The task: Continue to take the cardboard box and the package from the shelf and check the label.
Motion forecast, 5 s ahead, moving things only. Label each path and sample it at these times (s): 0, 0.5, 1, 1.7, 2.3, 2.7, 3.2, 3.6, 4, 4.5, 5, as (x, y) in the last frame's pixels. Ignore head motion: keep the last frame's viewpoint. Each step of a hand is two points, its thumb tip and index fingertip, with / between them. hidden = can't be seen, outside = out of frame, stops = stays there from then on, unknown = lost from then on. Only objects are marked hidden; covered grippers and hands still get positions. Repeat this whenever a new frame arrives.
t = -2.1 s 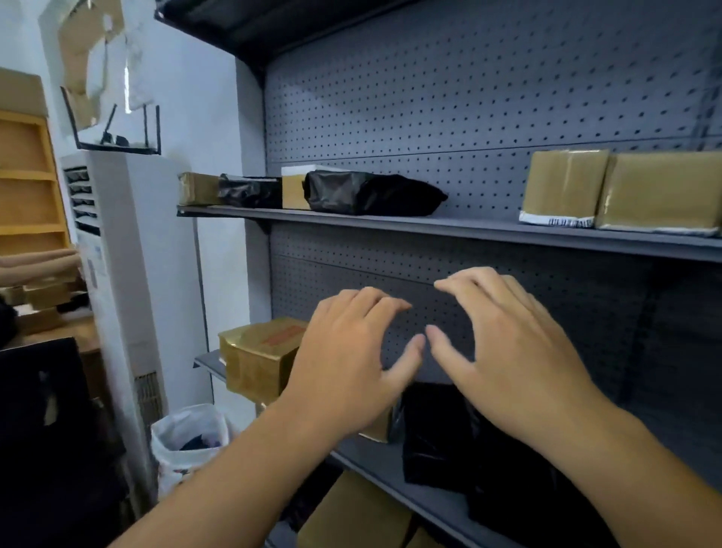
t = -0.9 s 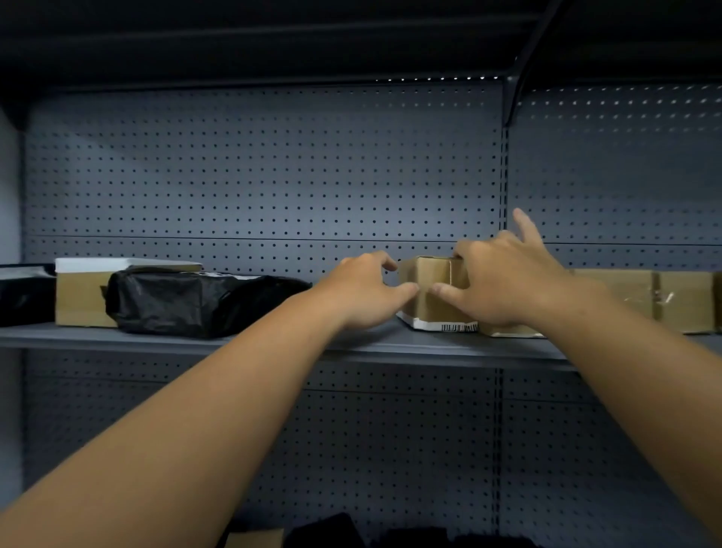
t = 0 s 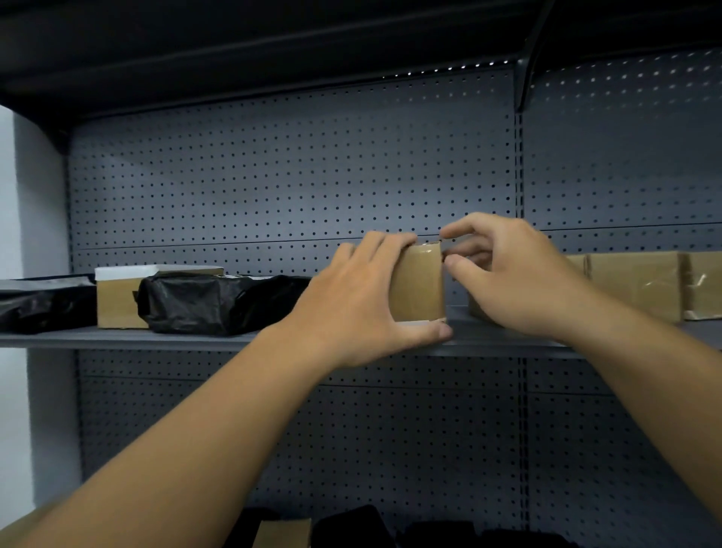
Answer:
small cardboard box with white label and handwriting: (411, 282) (380, 260) (397, 202) (409, 187) (569, 164) outside hidden hidden hidden hidden hidden
left hand: (457, 327)/(419, 235) (414, 266)/(342, 234) (386, 222)/(353, 224) (382, 238)/(364, 221) (463, 251)/(463, 228) outside unknown
right hand: (447, 254)/(435, 230) (437, 253)/(439, 238) (406, 248)/(403, 216) (459, 265)/(460, 168) (651, 239)/(620, 178) outside unknown

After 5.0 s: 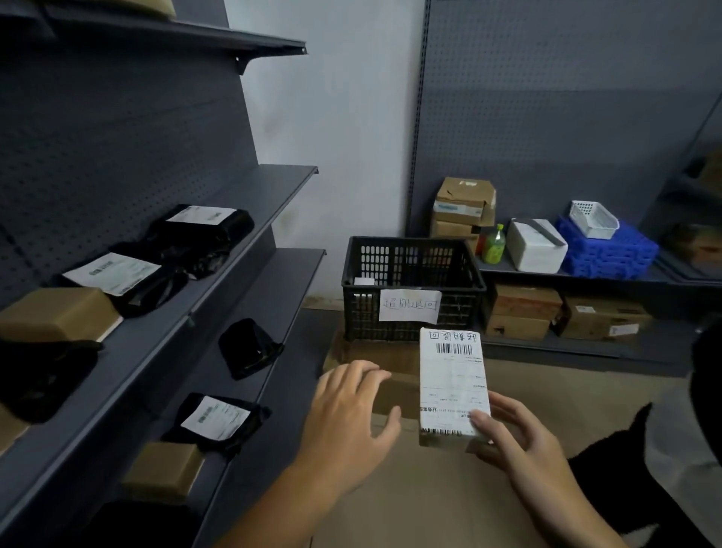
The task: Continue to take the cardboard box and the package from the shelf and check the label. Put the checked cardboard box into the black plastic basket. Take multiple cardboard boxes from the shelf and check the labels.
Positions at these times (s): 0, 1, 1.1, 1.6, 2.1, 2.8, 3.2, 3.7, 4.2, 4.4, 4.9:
small cardboard box with white label and handwriting: (453, 388) (411, 256) (407, 249) (400, 245) (387, 283) (384, 295) (385, 295) (385, 295) (385, 295) hidden hidden
left hand: (399, 408)/(390, 377) (387, 247)/(384, 240) (383, 240)/(381, 232) (374, 233)/(372, 230) (381, 257)/(377, 259) (380, 262)/(377, 267) (379, 252)/(375, 253) (362, 225)/(356, 223) (329, 211)/(315, 210) (325, 218)/(307, 218) (301, 269)/(265, 275)
right hand: (471, 417)/(475, 397) (420, 251)/(422, 252) (413, 243)/(416, 244) (401, 240)/(404, 239) (391, 276)/(395, 275) (388, 287)/(392, 284) (386, 259)/(391, 253) (368, 223)/(372, 211) (337, 205)/(328, 190) (332, 212)/(319, 197) (303, 252)/(269, 232)

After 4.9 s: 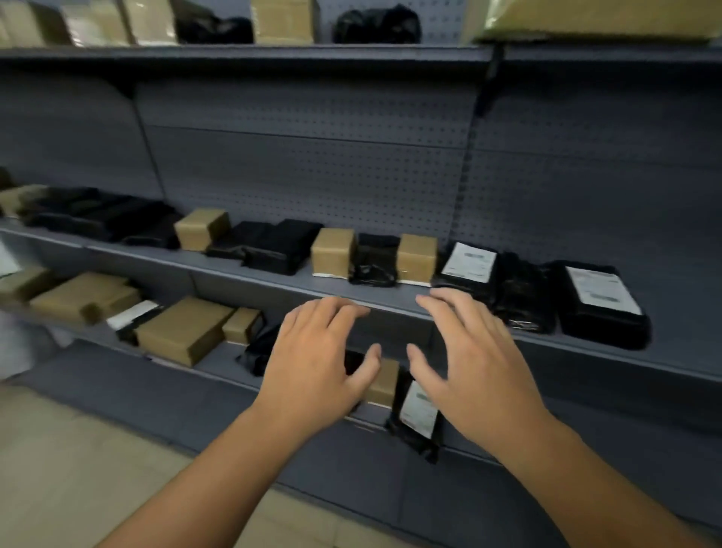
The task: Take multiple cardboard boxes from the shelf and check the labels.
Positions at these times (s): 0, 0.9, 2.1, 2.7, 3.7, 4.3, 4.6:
left hand: (377, 346)/(364, 314) outside outside outside outside outside outside
right hand: (412, 346)/(423, 299) (28, 213)/(39, 162) outside outside outside outside outside

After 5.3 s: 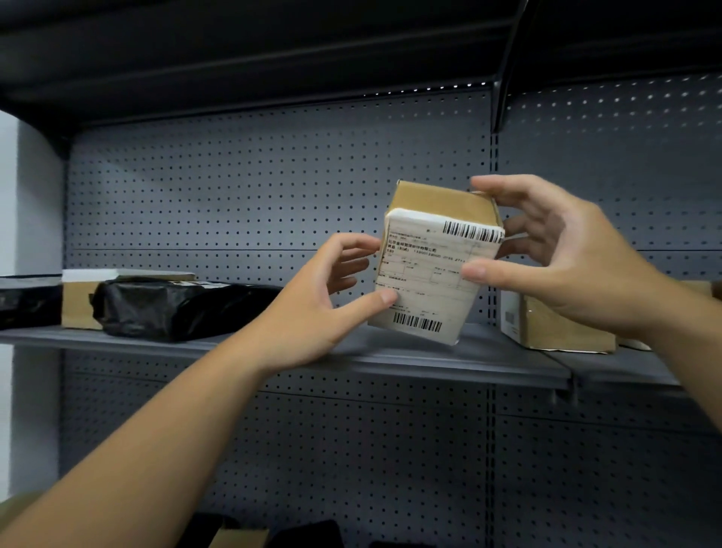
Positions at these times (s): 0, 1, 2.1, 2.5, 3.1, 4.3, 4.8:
small cardboard box with white printed label: (437, 264) (475, 224) (423, 307) stops
small cardboard box with label and handwritten paper strip: (558, 323) (558, 323) (558, 323) (564, 314) (563, 280) (603, 239) (670, 226)
left hand: (395, 295)/(382, 249) (426, 269)/(404, 214) (491, 256)/(488, 228) (591, 320)/(542, 278) (549, 301)/(539, 228) (609, 257)/(551, 184) (610, 278)/(578, 239)
right hand: (476, 273)/(473, 182) (518, 279)/(537, 179) (567, 290)/(573, 234) (619, 331)/(618, 273) (618, 324)/(613, 231) (696, 310)/(695, 196) outside

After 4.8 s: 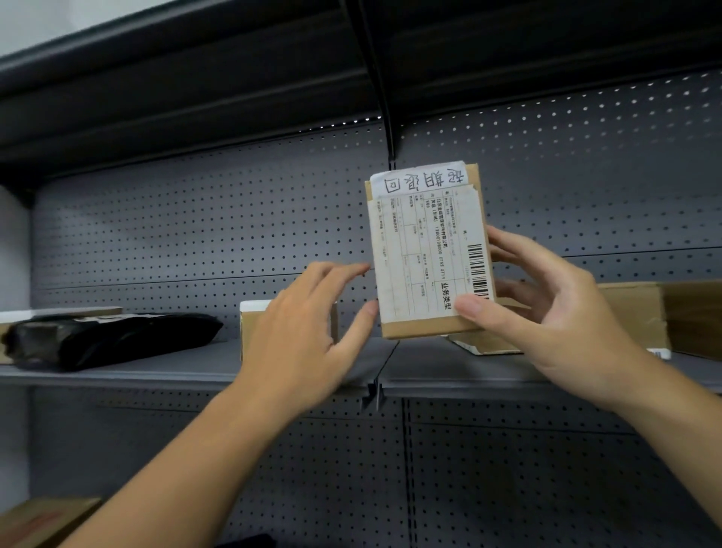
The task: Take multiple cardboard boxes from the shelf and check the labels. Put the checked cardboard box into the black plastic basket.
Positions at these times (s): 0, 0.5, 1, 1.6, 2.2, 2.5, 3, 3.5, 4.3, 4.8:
small cardboard box with label and handwritten paper strip: (430, 250) (468, 269) hidden hidden hidden hidden hidden hidden hidden hidden
left hand: (373, 298)/(368, 264) (374, 354)/(370, 299) outside/(483, 522) unknown
right hand: (470, 310)/(474, 221) (537, 349)/(536, 239) unknown

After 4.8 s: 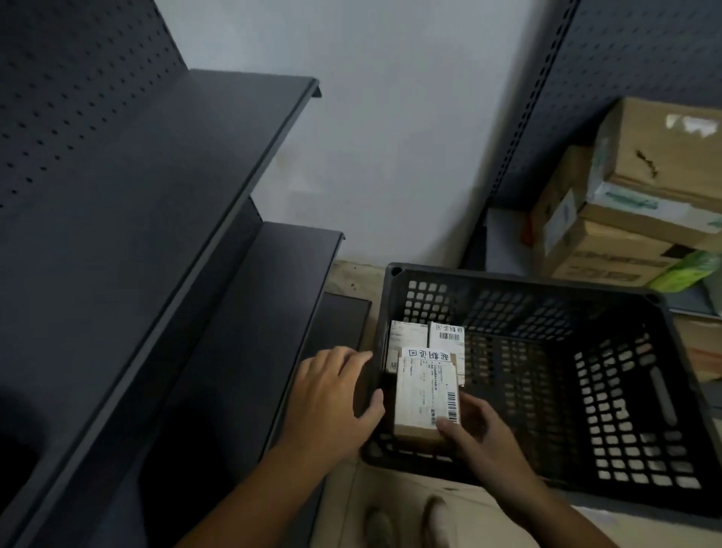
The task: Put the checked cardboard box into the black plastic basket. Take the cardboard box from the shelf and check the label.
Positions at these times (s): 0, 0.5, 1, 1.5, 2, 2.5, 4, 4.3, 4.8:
small cardboard box with label and handwritten paper strip: (428, 397) (403, 405) (403, 413) (401, 416) (400, 416) (400, 416) hidden hidden hidden
left hand: (379, 391)/(370, 357) (374, 363)/(363, 341) (371, 361)/(362, 342) (368, 360)/(359, 346) (384, 365)/(373, 344) (428, 360)/(410, 318) unknown
right hand: (436, 423)/(452, 395) (408, 418)/(424, 403) (415, 433)/(423, 414) (409, 433)/(416, 411) (415, 393)/(427, 368) (443, 368)/(461, 317) unknown

